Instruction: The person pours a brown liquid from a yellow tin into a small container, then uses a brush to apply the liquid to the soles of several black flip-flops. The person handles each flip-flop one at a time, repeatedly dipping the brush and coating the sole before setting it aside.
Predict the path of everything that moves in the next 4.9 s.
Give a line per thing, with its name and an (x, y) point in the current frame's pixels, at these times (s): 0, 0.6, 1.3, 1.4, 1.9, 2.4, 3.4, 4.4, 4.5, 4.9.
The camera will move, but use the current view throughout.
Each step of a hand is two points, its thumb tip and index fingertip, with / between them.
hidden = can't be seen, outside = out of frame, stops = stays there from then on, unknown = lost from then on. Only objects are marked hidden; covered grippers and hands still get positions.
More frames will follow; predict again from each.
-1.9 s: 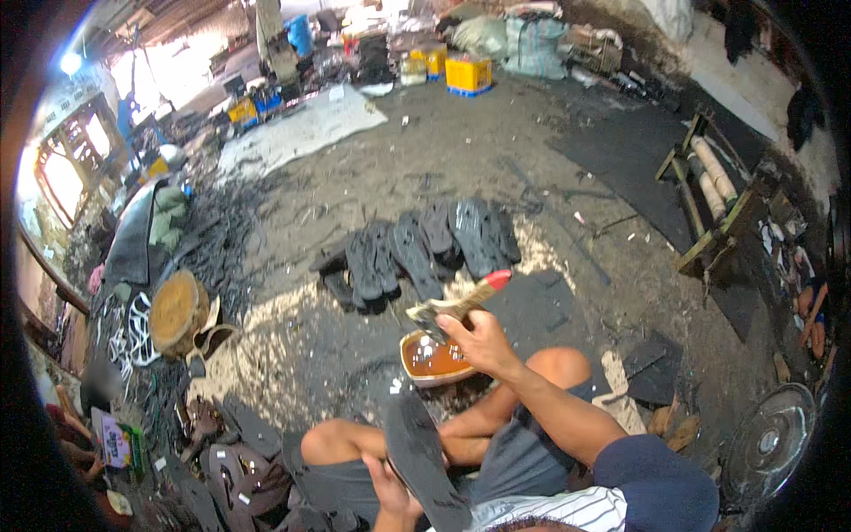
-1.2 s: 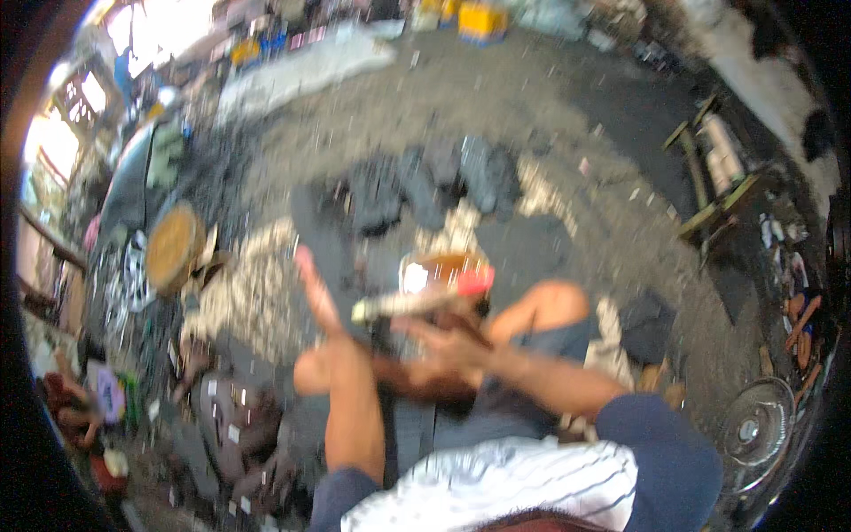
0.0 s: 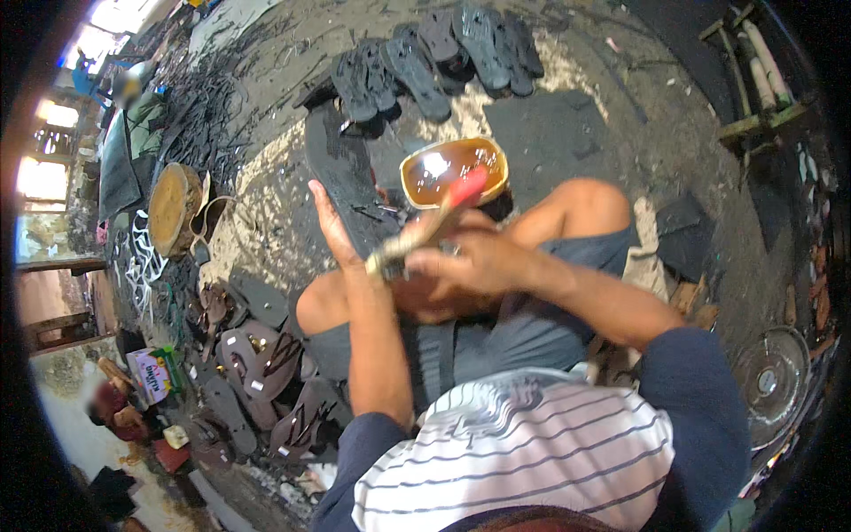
paintbrush with red-tipped handle: (423, 229) (563, 111) (448, 138) (456, 111) (529, 30) (368, 225) (396, 249) (547, 117) (570, 105) (503, 77)
black flip-flop: (346, 180) (345, 97) (345, 97) (345, 97) (345, 97) (345, 97) (345, 97) hidden hidden hidden
black-soled brown flip-flop: hidden hidden (254, 326) (305, 321) (331, 281) (367, 283) (303, 224) (402, 61) (416, 53) (416, 53)
left hand: (311, 181)/(354, 161) (290, 150)/(303, 159) (234, 341)/(225, 327) (297, 332)/(286, 317) (273, 276)/(310, 246) (298, 274)/(334, 229) (268, 241)/(301, 197) (362, 71)/(385, 76) (366, 71)/(366, 76) (213, 313)/(223, 324)
right hand: (415, 271)/(403, 246) (546, 121)/(559, 141) (442, 157)/(451, 145) (440, 134)/(439, 115) (484, 53)/(483, 51) (360, 266)/(352, 238) (374, 288)/(367, 254) (508, 149)/(513, 106) (530, 131)/(530, 110) (491, 87)/(492, 93)

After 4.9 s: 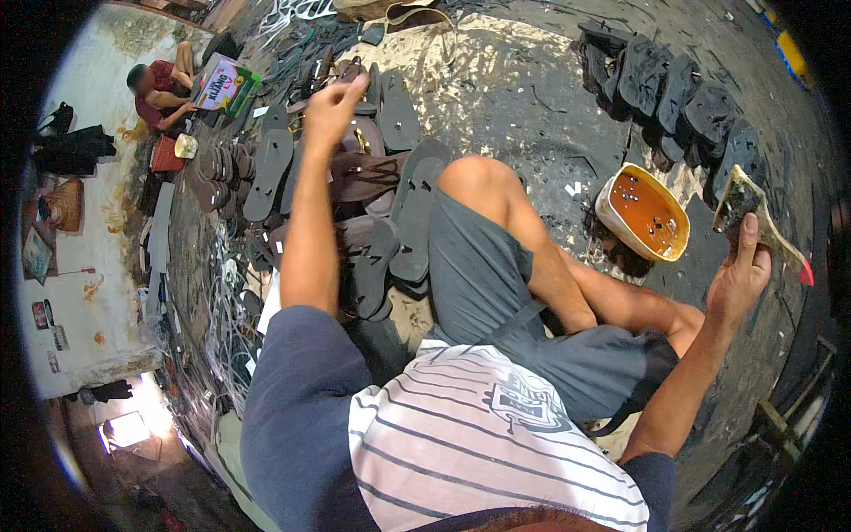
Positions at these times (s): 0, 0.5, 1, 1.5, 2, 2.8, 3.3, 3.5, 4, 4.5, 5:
paintbrush with red-tipped handle: (761, 223) (708, 183) (716, 196) (800, 219) (768, 211) (641, 182) (685, 190) (714, 213) (678, 181) (650, 186) (731, 275)
black-soled brown flip-flop: (366, 176) (351, 185) (377, 169) (472, 192) (473, 155) (567, 232) (536, 288) (546, 229) (599, 125) (603, 121) (664, 178)
left hand: (364, 78)/(355, 95) (334, 201)/(319, 187) (362, 186)/(337, 154) (451, 136)/(448, 119) (492, 154)/(503, 128) (534, 155)/(598, 168) (477, 269)/(538, 276) (507, 209)/(563, 227) (558, 95)/(611, 102) (561, 99)/(623, 125) (650, 150)/(680, 182)
right hand: (751, 218)/(744, 219) (683, 186)/(683, 199) (696, 208)/(702, 197) (785, 213)/(784, 197) (748, 191)/(737, 180) (608, 192)/(626, 169) (670, 184)/(680, 184) (695, 227)/(704, 220) (645, 180)/(649, 165) (608, 201)/(634, 174) (707, 268)/(704, 244)

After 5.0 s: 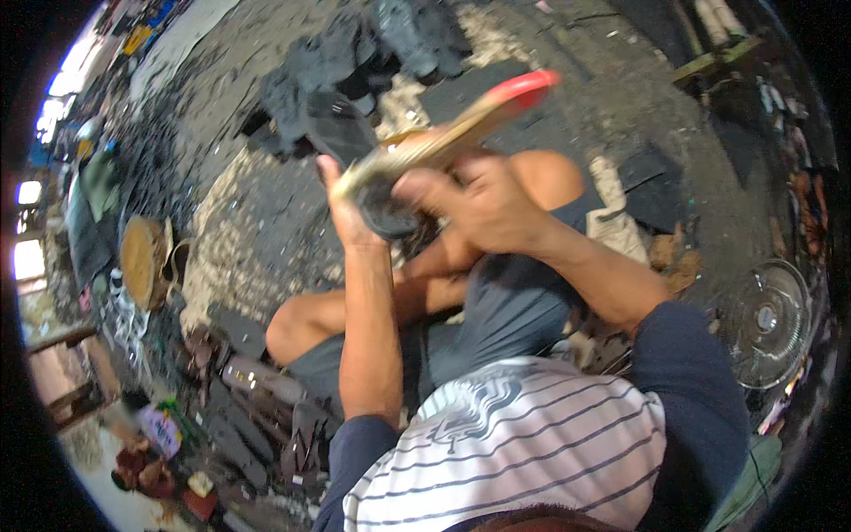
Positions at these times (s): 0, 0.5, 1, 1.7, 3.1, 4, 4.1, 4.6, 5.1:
paintbrush with red-tipped handle: (439, 144) (583, 48) (469, 74) (439, 110) (274, 221) (372, 133) (393, 144) (435, 49) (308, 173)
black-soled brown flip-flop: (352, 157) (399, 36) (399, 36) hidden hidden hidden hidden hidden hidden
flip-flop with gold straps: (259, 383) (251, 374) (246, 369) (292, 367) (315, 316) (352, 314) (375, 337) (301, 269) (276, 232)
left hand: (321, 164)/(364, 139) (408, 57)/(429, 74) (251, 315)/(237, 327) (272, 401)/(272, 383) (236, 320)/(252, 261) (283, 311)/(321, 259) (304, 330)/(345, 278) (279, 289)/(315, 250) (234, 241)/(267, 182)
right hand: (402, 189)/(392, 170) (572, 48)/(562, 52) (442, 91)/(449, 93) (440, 126)/(439, 113) (289, 276)/(269, 249) (368, 160)/(376, 145) (391, 162)/(398, 149) (441, 98)/(442, 72) (312, 213)/(294, 193)

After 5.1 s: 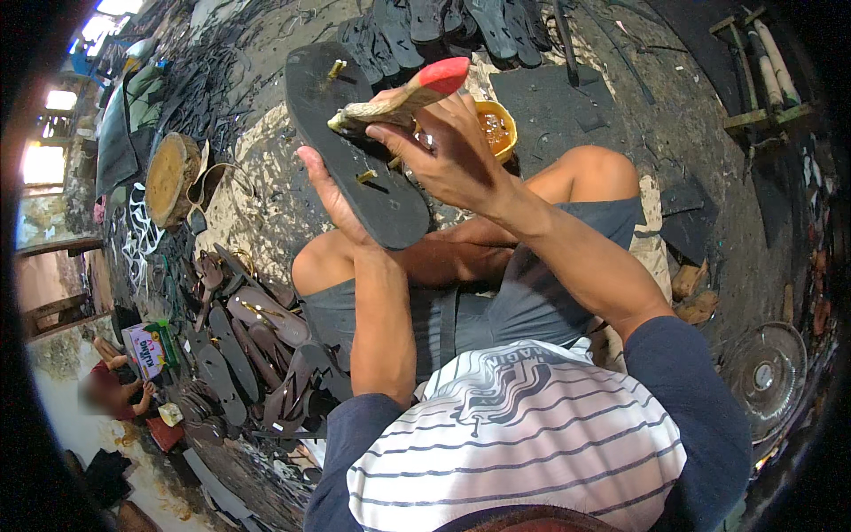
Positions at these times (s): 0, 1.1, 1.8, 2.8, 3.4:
paintbrush with red-tipped handle: (395, 104) (538, 77) (653, 88) (571, 41) (471, 64)
flip-flop with gold straps: (352, 146) (412, 110) (467, 85) (474, 21) hidden
black flip-flop: (215, 379) (215, 379) (215, 379) (223, 376) (294, 298)
left hand: (293, 156)/(342, 108) (360, 105)/(410, 89) (428, 70)/(471, 72) (207, 367)/(198, 381) (327, 315)/(251, 297)
right hand: (387, 143)/(375, 119) (503, 101)/(493, 79) (620, 88)/(620, 68) (558, 48)/(562, 48) (457, 87)/(457, 72)

